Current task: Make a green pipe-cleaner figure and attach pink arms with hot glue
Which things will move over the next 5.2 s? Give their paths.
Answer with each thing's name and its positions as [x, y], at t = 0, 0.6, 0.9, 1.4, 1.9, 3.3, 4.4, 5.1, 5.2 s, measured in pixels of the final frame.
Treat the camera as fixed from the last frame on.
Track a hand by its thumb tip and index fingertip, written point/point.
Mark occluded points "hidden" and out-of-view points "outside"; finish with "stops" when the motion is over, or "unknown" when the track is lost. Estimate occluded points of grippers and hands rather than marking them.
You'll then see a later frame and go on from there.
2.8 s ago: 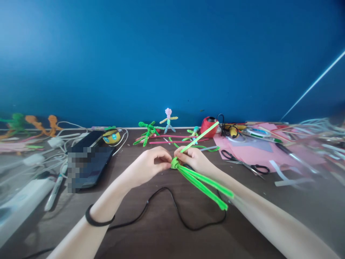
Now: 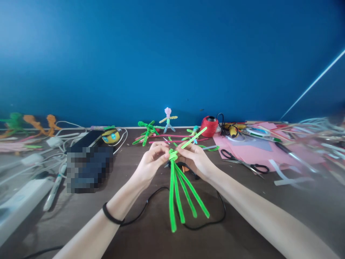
green pipe-cleaner figure: [176, 168] [171, 168] [170, 168] [170, 166] [170, 163] [171, 164] [160, 158] [161, 159] [163, 161]
black hot glue gun: [184, 168] [184, 168] [184, 168] [184, 168] [184, 168] [184, 168] [180, 159] [191, 143] [191, 145]
left hand: [170, 154]/[168, 157] [168, 155]/[168, 155] [167, 156]/[167, 155] [169, 157]/[168, 156] [165, 154]/[170, 155] [170, 157]/[171, 158] [159, 146]/[155, 150] [162, 146]/[159, 150] [164, 147]/[161, 152]
right hand: [179, 150]/[178, 151] [178, 152]/[176, 155] [178, 154]/[176, 154] [178, 156]/[177, 156] [174, 154]/[175, 154] [173, 156]/[174, 155] [184, 165]/[189, 166] [194, 156]/[185, 153] [193, 158]/[185, 156]

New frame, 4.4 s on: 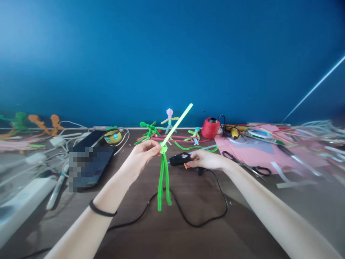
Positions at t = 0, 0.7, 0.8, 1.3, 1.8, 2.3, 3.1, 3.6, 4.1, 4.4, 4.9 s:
green pipe-cleaner figure: [164, 159] [165, 160] [166, 161] [168, 164] stops
black hot glue gun: [183, 160] [195, 145] [195, 146] [195, 147] [196, 147] [196, 147] [196, 147] [196, 147] [196, 147] [197, 144] [186, 157]
left hand: [163, 147]/[159, 151] [166, 146]/[163, 151] [168, 148]/[165, 153] [170, 148]/[167, 155] stops
right hand: [186, 166]/[191, 167] [197, 158]/[189, 154] [196, 159]/[188, 157] [192, 157]/[194, 161] [192, 158]/[189, 158] [192, 159]/[192, 159] [192, 159]/[193, 159] [192, 160]/[192, 160] [191, 160]/[194, 162] [192, 153]/[193, 157] [186, 153]/[186, 162]

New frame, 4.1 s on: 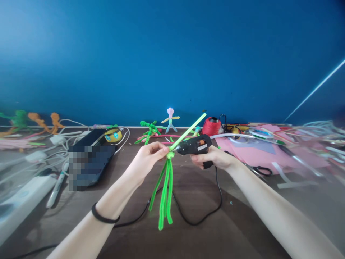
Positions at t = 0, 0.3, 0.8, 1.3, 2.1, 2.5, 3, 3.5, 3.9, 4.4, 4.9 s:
green pipe-cleaner figure: [169, 164] [169, 164] [171, 164] [171, 164] [176, 166] [176, 167] [176, 168] stops
black hot glue gun: [198, 147] [198, 143] [187, 156] [186, 164] [191, 169] stops
left hand: [171, 148]/[167, 155] [170, 149]/[166, 155] [171, 149]/[167, 155] [172, 150]/[170, 155] [175, 154]/[173, 158] [176, 153]/[172, 158] [175, 153]/[171, 157] [171, 153]/[170, 157] [175, 157]/[172, 158] [175, 160]/[173, 160] [174, 161]/[172, 161]
right hand: [192, 160]/[195, 161] [193, 153]/[194, 156] [187, 152]/[187, 162] [184, 160]/[197, 171] [185, 151]/[189, 152] [184, 151]/[187, 152] [183, 152]/[185, 155] [183, 151]/[182, 153] [183, 153]/[182, 155] stops

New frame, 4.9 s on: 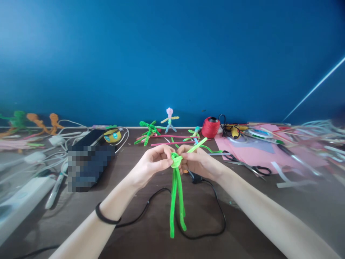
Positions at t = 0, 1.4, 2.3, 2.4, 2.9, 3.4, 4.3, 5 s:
left hand: [173, 161]/[171, 161] [172, 156]/[172, 157] [179, 163]/[171, 160] [180, 163]/[172, 160] [178, 161]/[174, 157] [173, 155]/[171, 160] stops

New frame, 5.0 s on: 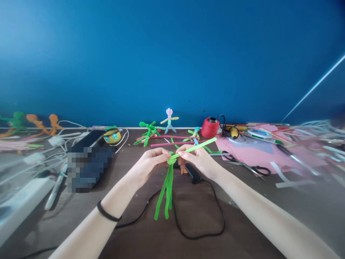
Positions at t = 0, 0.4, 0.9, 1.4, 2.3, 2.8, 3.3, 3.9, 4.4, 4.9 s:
green pipe-cleaner figure: [171, 167] [167, 165] [164, 162] [148, 150] [155, 156] stops
black hot glue gun: [188, 168] [188, 168] [183, 163] [178, 146] [183, 142] [183, 142] [184, 142] [184, 143] [183, 142] [183, 161]
left hand: [172, 155]/[169, 159] [167, 151]/[164, 156] [164, 149]/[162, 152] [144, 137]/[153, 138] [153, 140]/[156, 140] [153, 140]/[158, 141] [153, 141]/[157, 142] [153, 141]/[157, 141] [149, 139]/[151, 140] [151, 140]/[152, 141]
right hand: [179, 153]/[177, 156] [178, 157]/[179, 156] [186, 173]/[195, 170] [183, 151]/[182, 153] [183, 152]/[181, 154] [183, 153]/[186, 157] [183, 153]/[185, 156] [183, 153]/[186, 156] [183, 149]/[182, 148] [179, 154]/[184, 164]

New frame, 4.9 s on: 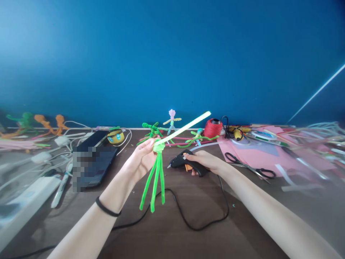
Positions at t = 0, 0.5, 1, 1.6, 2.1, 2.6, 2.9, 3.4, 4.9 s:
green pipe-cleaner figure: [159, 156] [163, 159] [171, 165] [170, 165] [173, 169] [175, 172] [176, 171] [177, 170] [182, 159]
left hand: [157, 142]/[158, 142] [160, 146]/[162, 145] [170, 151]/[167, 157] [170, 152]/[169, 156] [174, 157]/[176, 159] [176, 161]/[179, 161] [176, 161]/[176, 162] [174, 159]/[177, 159] [183, 154]/[181, 148]
right hand: [183, 155]/[188, 165] [187, 158]/[196, 168] [185, 155]/[186, 153] [183, 155]/[186, 157] [183, 158]/[184, 159] [184, 160]/[180, 160] [185, 160]/[178, 161] [184, 157]/[180, 158] [185, 153]/[184, 153]

